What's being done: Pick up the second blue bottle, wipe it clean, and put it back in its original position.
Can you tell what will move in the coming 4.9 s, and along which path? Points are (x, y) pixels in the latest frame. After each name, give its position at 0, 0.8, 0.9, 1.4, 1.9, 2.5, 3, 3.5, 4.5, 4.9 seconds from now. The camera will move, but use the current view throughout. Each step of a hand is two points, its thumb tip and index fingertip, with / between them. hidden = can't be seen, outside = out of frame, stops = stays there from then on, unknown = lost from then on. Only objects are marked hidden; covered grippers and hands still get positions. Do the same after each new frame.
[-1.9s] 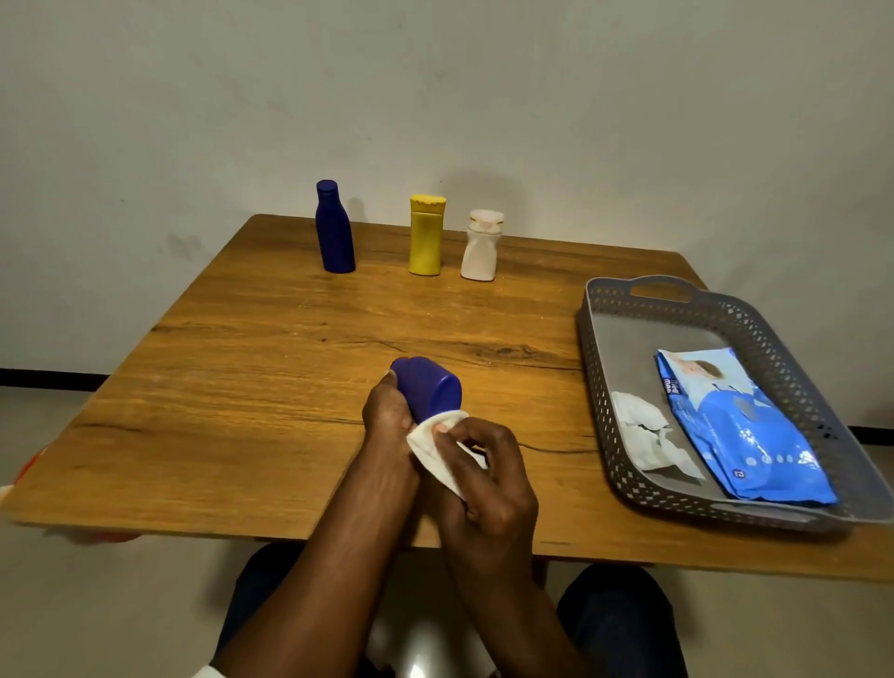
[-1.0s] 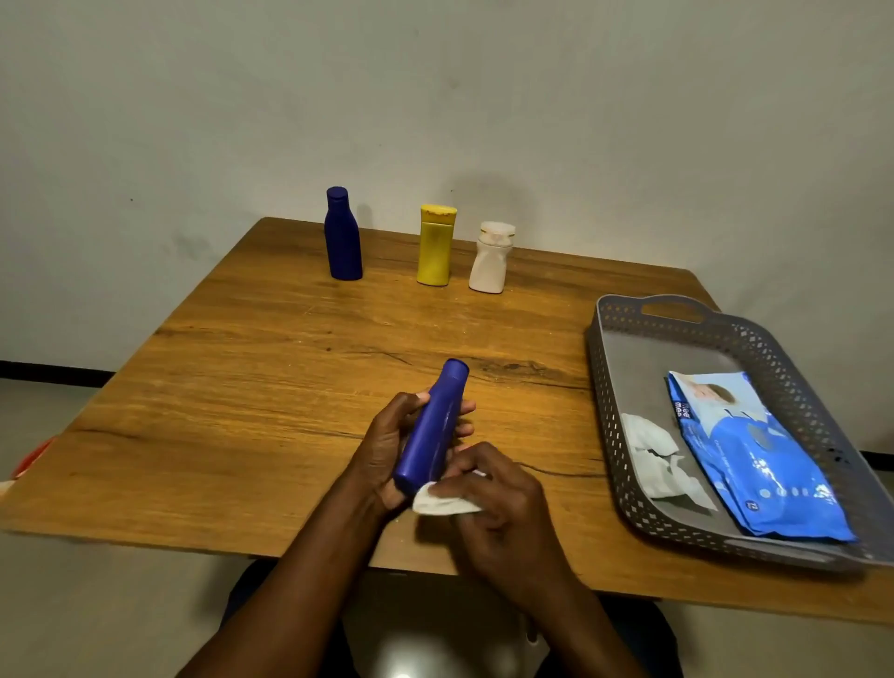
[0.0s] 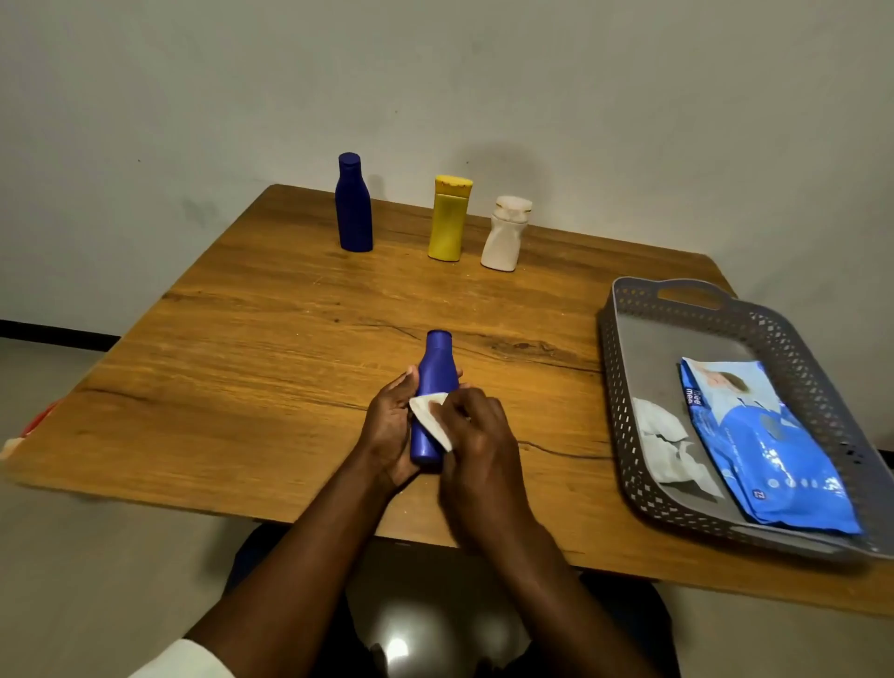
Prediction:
dark blue bottle: (436, 389) (437, 417) (432, 412) (444, 398) (442, 412) (431, 395) (433, 376) (420, 404) (460, 413) (456, 389)
folded white wet wipe: (430, 417) (435, 355) (430, 364) (430, 472) (487, 339) (451, 421) (446, 438) (529, 431) (494, 342) (563, 355)
left hand: (419, 367)/(462, 374) (406, 360)/(455, 368) (406, 359)/(456, 368) (442, 361)/(469, 381) (443, 373)/(459, 374) (419, 361)/(446, 378) (410, 358)/(438, 374) (439, 370)/(451, 388) (487, 423)/(488, 373) (479, 419)/(476, 372)
right hand: (444, 431)/(433, 401) (445, 351)/(440, 331) (440, 359)/(436, 342) (447, 478)/(419, 457) (495, 339)/(482, 323) (469, 445)/(452, 401) (467, 460)/(456, 407) (533, 432)/(536, 402) (504, 366)/(497, 326) (567, 351)/(567, 317)

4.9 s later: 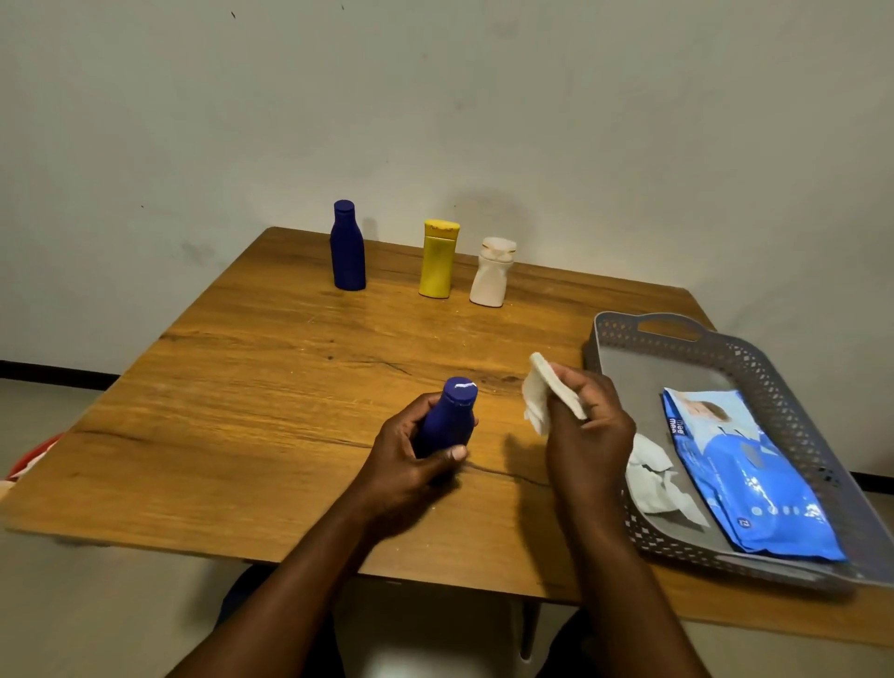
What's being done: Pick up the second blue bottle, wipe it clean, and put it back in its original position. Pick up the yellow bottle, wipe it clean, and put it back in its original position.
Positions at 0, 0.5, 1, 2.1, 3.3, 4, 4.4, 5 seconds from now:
dark blue bottle: (447, 424) (440, 440) (446, 427) (441, 417) (391, 256) (400, 257) (400, 253) (399, 249)
folded white wet wipe: (546, 390) (468, 408) (519, 413) (473, 402) (471, 421) stops
left hand: (470, 452)/(465, 407) (466, 460)/(479, 406) (468, 457)/(473, 418) (463, 423)/(454, 379) (396, 262)/(390, 222) (402, 261)/(398, 226) (413, 258)/(396, 203) (436, 235)/(447, 210)
right hand: (550, 385)/(548, 354) (490, 427)/(474, 385) (527, 411)/(516, 373) (500, 427)/(484, 377) (463, 409)/(460, 418) (476, 415)/(460, 419) stops

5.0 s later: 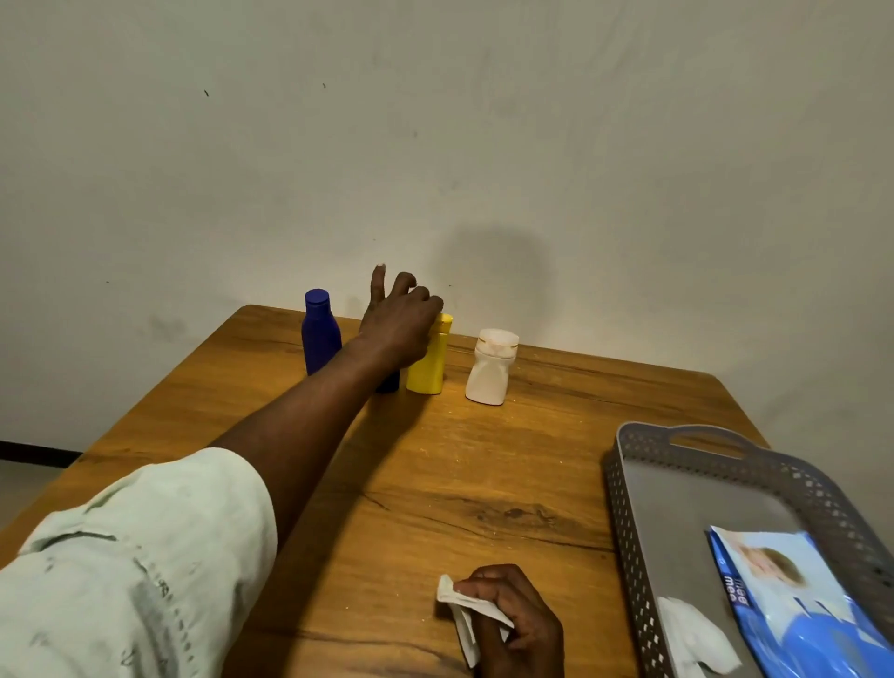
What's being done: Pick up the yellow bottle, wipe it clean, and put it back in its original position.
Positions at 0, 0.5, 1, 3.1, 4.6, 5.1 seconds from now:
yellow lotion bottle: (430, 356) (465, 422) (407, 648) (401, 672) (400, 655) (403, 654)
folded white wet wipe: (465, 608) (468, 608) (489, 597) outside outside (423, 677)
left hand: (423, 328)/(436, 299) (438, 370)/(435, 351) (399, 558)/(455, 608) (382, 600)/(432, 594) (370, 586)/(425, 621) (375, 585)/(439, 619)
right hand: (465, 592)/(446, 603) (464, 584)/(452, 595) (496, 591)/(485, 575) outside outside/(525, 649) outside/(405, 656)

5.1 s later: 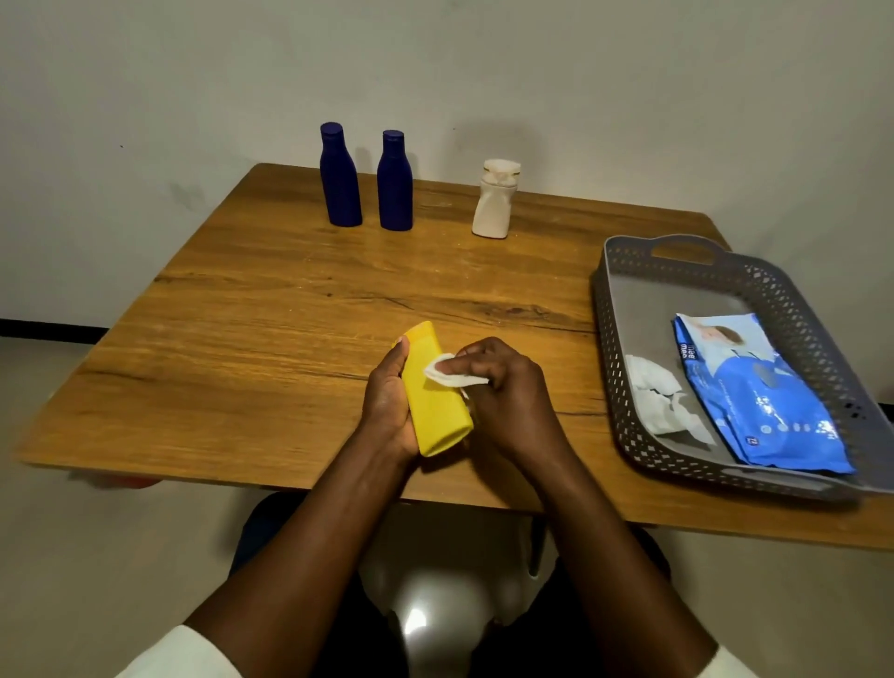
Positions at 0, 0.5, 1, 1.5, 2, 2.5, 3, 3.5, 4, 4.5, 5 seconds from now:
yellow lotion bottle: (433, 391) (429, 353) (419, 347) (438, 371) (444, 397) (441, 384) (448, 396) (441, 388) (445, 364) (442, 349) (463, 345)
folded white wet wipe: (450, 373) (473, 356) (440, 399) (445, 409) (453, 323) (419, 452) (472, 334) (466, 432) (472, 416) (525, 426) (540, 367)
left hand: (410, 334)/(459, 356) (395, 324)/(433, 336) (386, 321)/(414, 336) (415, 319)/(466, 347) (442, 340)/(479, 355) (425, 337)/(468, 346) (441, 340)/(468, 351) (422, 331)/(443, 359) (408, 341)/(438, 346) (440, 314)/(435, 305) (466, 362)/(474, 322)
right hand: (460, 376)/(437, 361) (483, 383)/(485, 326) (465, 412)/(442, 374) (462, 427)/(444, 386) (472, 336)/(454, 312) (423, 454)/(414, 444) (494, 341)/(471, 324) (485, 448)/(461, 412) (484, 425)/(486, 386) (529, 438)/(526, 397) (557, 380)/(550, 339)

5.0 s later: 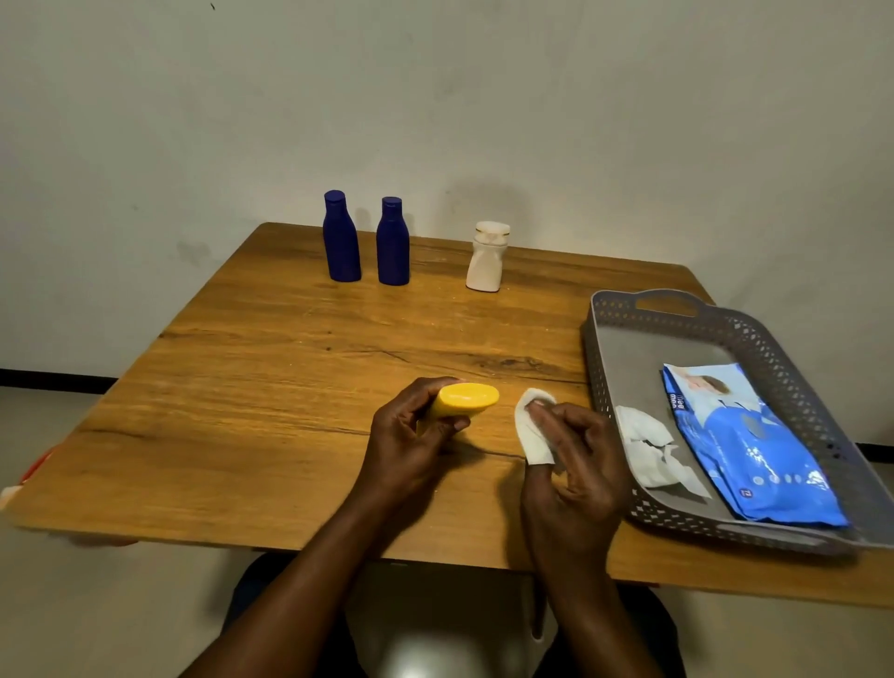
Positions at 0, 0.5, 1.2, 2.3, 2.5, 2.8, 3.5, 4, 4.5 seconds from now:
yellow lotion bottle: (458, 403) (444, 405) hidden (455, 381) (450, 367) (416, 354) (445, 233) (447, 246) (447, 245)
folded white wet wipe: (532, 425) (476, 398) (478, 410) (462, 413) (455, 407) (501, 399) (485, 410) stops
left hand: (461, 419)/(468, 381) (465, 419)/(473, 384) (467, 429)/(493, 392) (461, 412)/(448, 371) (460, 395)/(452, 360) (416, 344)/(404, 309) (442, 228)/(438, 197) (439, 236)/(446, 206) (443, 237)/(446, 203)
right hand: (548, 438)/(540, 398) (481, 418)/(476, 381) (498, 427)/(477, 412) (456, 414)/(457, 392) (453, 408)/(454, 380) (503, 402)/(495, 381) (493, 411)/(479, 405) (497, 404)/(477, 399) (496, 404)/(476, 397)

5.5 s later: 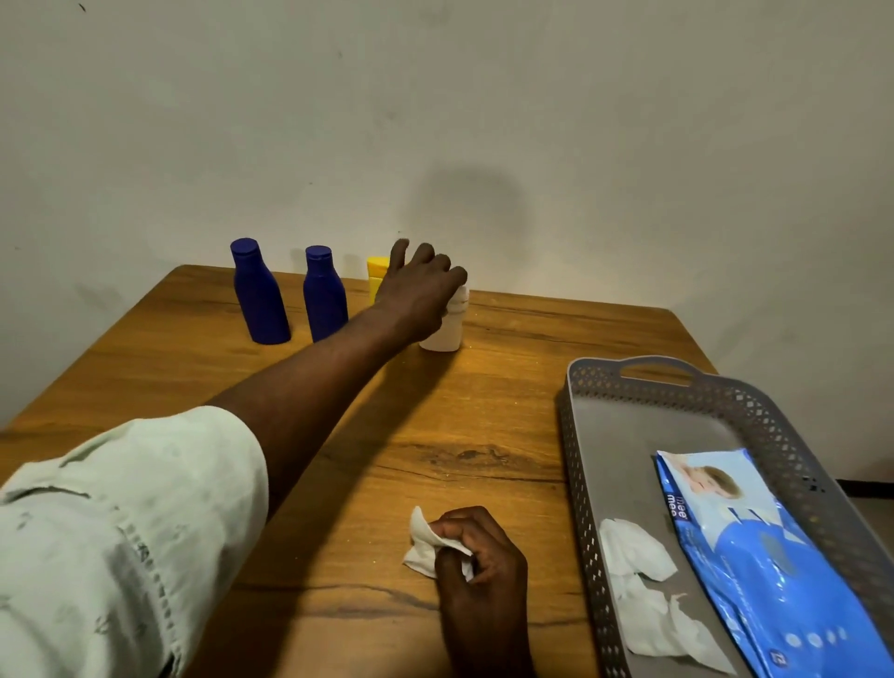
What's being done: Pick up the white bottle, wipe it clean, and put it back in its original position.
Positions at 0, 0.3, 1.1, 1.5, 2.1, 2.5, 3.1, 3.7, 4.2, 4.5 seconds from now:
white bottle: (448, 322) (458, 365) (412, 650) (418, 628) (370, 536) (367, 545) (372, 530) (373, 562) (357, 559) (346, 541)
folded white wet wipe: (427, 545) (429, 544) (466, 528) (478, 542) (465, 535) (371, 494) (317, 659) (431, 500) (383, 608) (426, 660)
left hand: (440, 305)/(460, 270) (459, 360)/(462, 318) outside/(435, 596) (423, 626)/(439, 572) (334, 521)/(393, 515) (344, 533)/(394, 513) (330, 519)/(387, 510) (351, 538)/(400, 525) (328, 530)/(385, 531) (305, 518)/(349, 508)
right hand: (447, 546)/(423, 533) (449, 547)/(424, 535) (467, 548)/(452, 528) (472, 556)/(459, 529) (468, 535)/(474, 509) (396, 523)/(376, 480) outside/(314, 644) (443, 510)/(419, 473) (412, 632)/(365, 593) (423, 652)/(412, 629)

